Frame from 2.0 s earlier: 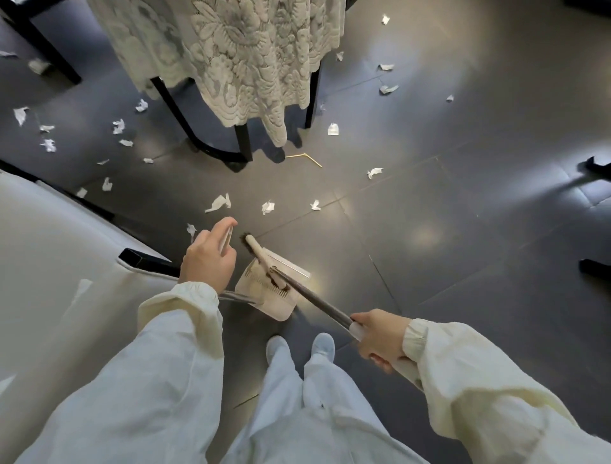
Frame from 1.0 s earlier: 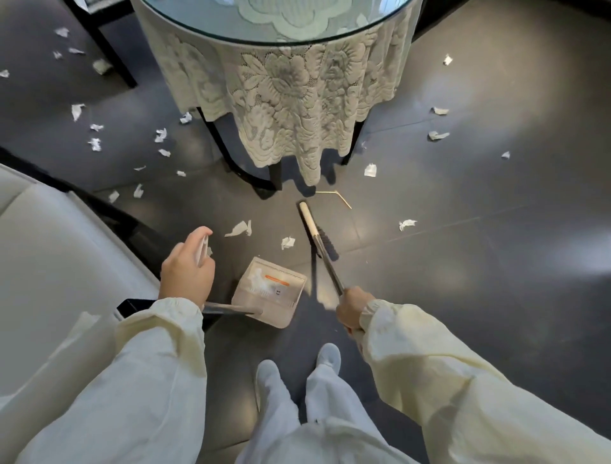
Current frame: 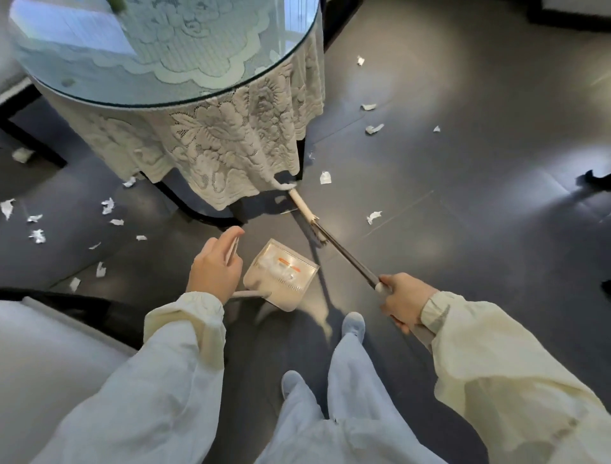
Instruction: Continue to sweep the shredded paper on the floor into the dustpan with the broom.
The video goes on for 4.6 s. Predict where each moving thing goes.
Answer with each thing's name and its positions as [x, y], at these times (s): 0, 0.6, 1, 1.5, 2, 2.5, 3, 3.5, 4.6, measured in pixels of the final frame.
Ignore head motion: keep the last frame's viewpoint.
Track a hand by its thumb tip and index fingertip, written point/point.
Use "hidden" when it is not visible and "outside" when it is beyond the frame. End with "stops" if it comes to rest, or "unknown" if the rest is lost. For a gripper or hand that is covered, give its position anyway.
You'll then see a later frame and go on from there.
broom with metal handle: [336, 246] [401, 178] [379, 143] [338, 148] [310, 173] [328, 162] [386, 122] [478, 46] [476, 24]
beige long-handled dustpan: [280, 276] [340, 196] [329, 189] [299, 169] [290, 174] [286, 184] [331, 152] [415, 76] [469, 18]
twisted white paper scrap: [373, 217] [367, 207] [325, 191] [325, 191] hidden hidden hidden hidden hidden
square white paper scrap: [326, 178] [326, 178] [326, 178] [314, 186] hidden hidden hidden hidden hidden
left hand: [231, 256]/[241, 232] [281, 184]/[288, 162] [261, 174]/[263, 154] [254, 157]/[258, 136] [257, 144]/[263, 123] [247, 168]/[254, 148] [290, 138]/[299, 115] [379, 56]/[385, 38] [443, 4]/outside
right hand: [388, 309]/[380, 297] [413, 215]/[413, 215] [405, 181]/[402, 179] [360, 176]/[358, 182] [352, 200]/[341, 200] [367, 190]/[359, 190] [413, 153]/[403, 158] [493, 78]/[494, 73] [505, 38]/[493, 44]

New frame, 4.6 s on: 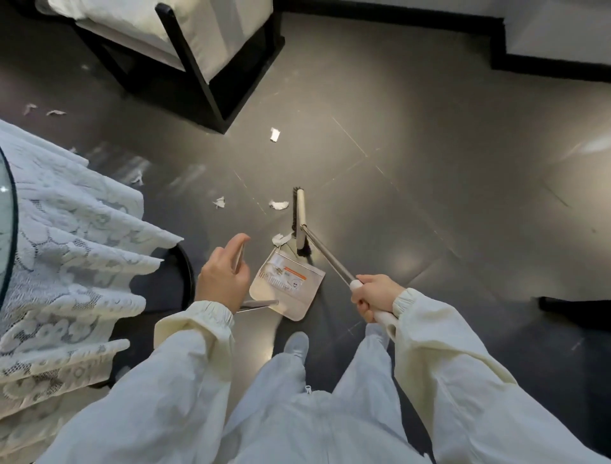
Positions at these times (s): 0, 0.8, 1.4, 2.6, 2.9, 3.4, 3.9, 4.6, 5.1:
broom with metal handle: [323, 249] [353, 174] [275, 137] [268, 106] [229, 112] [218, 119] [215, 175] [234, 125] [304, 141]
beige long-handled dustpan: [286, 284] [294, 274] [274, 249] [317, 198] [313, 190] [310, 161] [304, 168] [325, 163] [359, 160]
curved white paper scrap: [279, 205] [279, 205] [279, 205] [279, 205] [279, 205] [279, 205] [279, 205] [279, 205] [273, 253]
folded white paper scrap: [275, 135] [275, 135] [275, 135] [260, 173] [229, 165] [256, 193] [256, 193] [256, 193] [288, 202]
left hand: [239, 264]/[249, 239] [234, 293]/[224, 271] [222, 293]/[210, 277] [301, 259]/[288, 258] [322, 240]/[310, 247] [333, 205]/[329, 218] [346, 204]/[342, 219] [364, 207]/[357, 221] [365, 202]/[354, 199]
right hand: [354, 300]/[352, 276] [384, 202]/[383, 198] [314, 156]/[310, 150] [308, 92]/[307, 98] [263, 99]/[264, 110] [248, 95]/[245, 100] [239, 145]/[234, 157] [248, 72]/[241, 96] [334, 105]/[322, 117]

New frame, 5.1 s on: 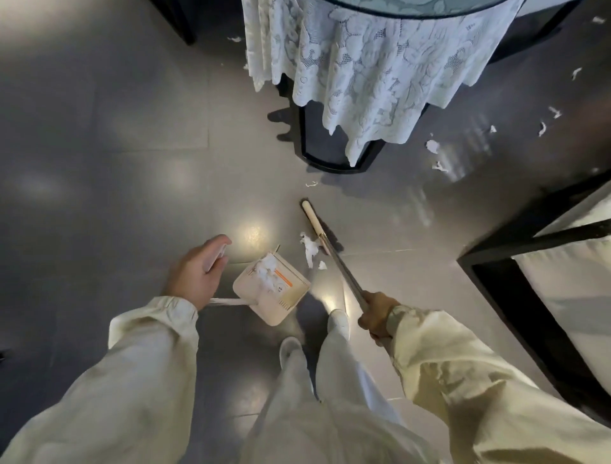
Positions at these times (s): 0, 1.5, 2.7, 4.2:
broom with metal handle: [339, 263] [312, 159] outside outside
beige long-handled dustpan: [271, 288] [268, 171] [123, 20] outside
left hand: [223, 260]/[226, 244] [224, 131]/[227, 114] outside outside
right hand: [361, 317]/[361, 304] [314, 200]/[320, 199] [169, 28]/[158, 22] outside

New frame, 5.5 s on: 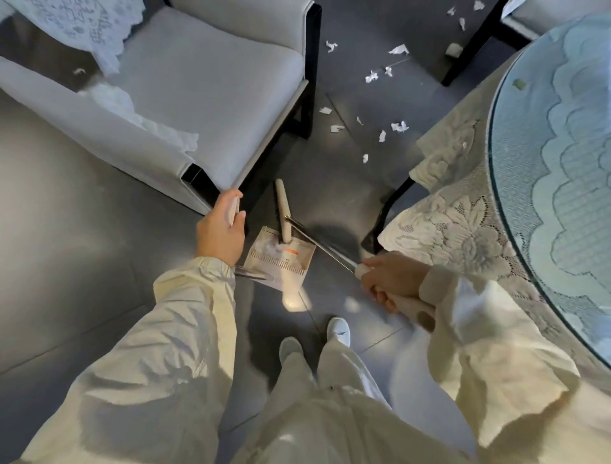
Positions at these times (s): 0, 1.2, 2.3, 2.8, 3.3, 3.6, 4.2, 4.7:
broom with metal handle: [320, 245] [431, 52] [424, 3] [384, 39] outside outside outside outside
beige long-handled dustpan: [279, 260] [370, 61] [374, 41] [373, 36] [385, 28] outside outside outside
left hand: [241, 213]/[241, 196] [358, 26]/[363, 13] [351, 9]/outside outside outside outside outside outside
right hand: [364, 282]/[357, 275] [432, 94]/[427, 98] [435, 47]/[441, 28] [404, 67]/[399, 70] [453, 32]/[451, 29] [460, 12]/outside outside [529, 3]/[527, 12]

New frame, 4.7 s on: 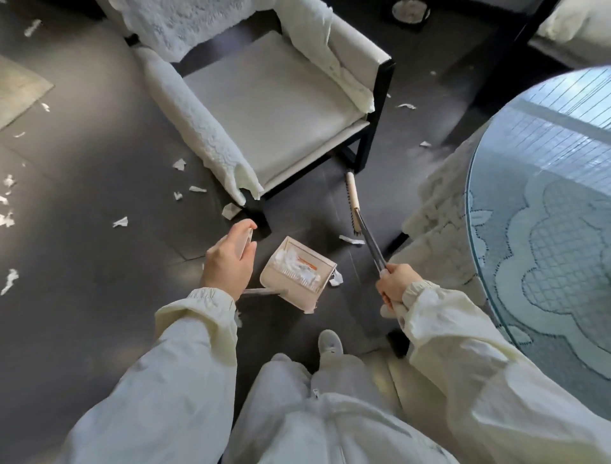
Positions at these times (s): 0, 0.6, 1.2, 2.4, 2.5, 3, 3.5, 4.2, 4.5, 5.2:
broom with metal handle: [367, 234] [267, 304] [115, 440] outside outside outside outside outside outside outside
beige long-handled dustpan: [298, 274] [189, 288] outside outside outside outside outside outside outside outside
narrow white paper strip: [351, 240] [333, 273] [270, 330] hidden hidden [190, 360] stops
left hand: [251, 242]/[253, 224] [170, 240]/[177, 230] outside outside outside outside outside outside outside outside
right hand: [380, 281]/[376, 273] [249, 357]/[265, 347] outside outside outside outside outside outside outside unknown

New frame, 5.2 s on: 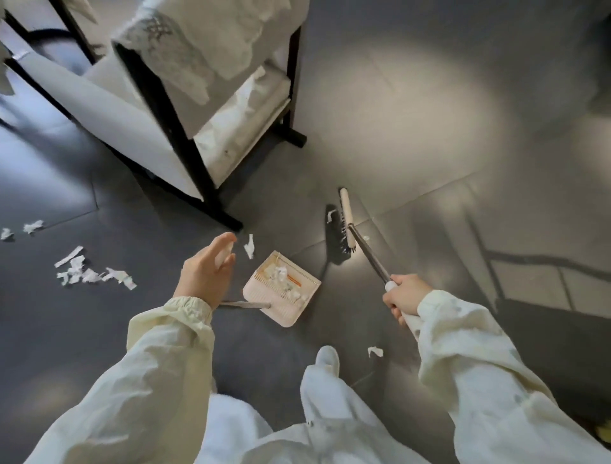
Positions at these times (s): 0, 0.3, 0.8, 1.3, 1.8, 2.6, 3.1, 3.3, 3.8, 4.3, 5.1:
broom with metal handle: [368, 251] [394, 228] [297, 279] [247, 374] outside [240, 454] [89, 380] [73, 359] [93, 323] [114, 346] [206, 367]
beige long-handled dustpan: [282, 288] [336, 279] [261, 322] [184, 424] outside outside [30, 457] [37, 445] [51, 462] outside [214, 396]
wide white paper scrap: [194, 277] [201, 275] [212, 272] [212, 272] [212, 272] [212, 272] [155, 291] [114, 307] [119, 313] stops
slender white paper scrap: [250, 246] [250, 246] [250, 246] [250, 246] [250, 246] [250, 246] [46, 345] [20, 346] [55, 330] [67, 372] [134, 318]
curled white paper scrap: [330, 215] [330, 215] [330, 215] [330, 215] [330, 215] [330, 215] [181, 308] [132, 320] stops
left hand: [229, 256]/[236, 241] [267, 251]/[277, 235] [196, 309]/[201, 296] [139, 396]/[140, 385] outside outside outside outside outside outside [138, 456]/[119, 455]
right hand: [391, 302]/[385, 278] [404, 270]/[400, 265] [318, 319]/[311, 314] [280, 447]/[282, 394] outside outside [118, 408]/[107, 413] [121, 386]/[107, 390] [142, 346]/[130, 345] [168, 359]/[168, 348] [257, 334]/[245, 347]

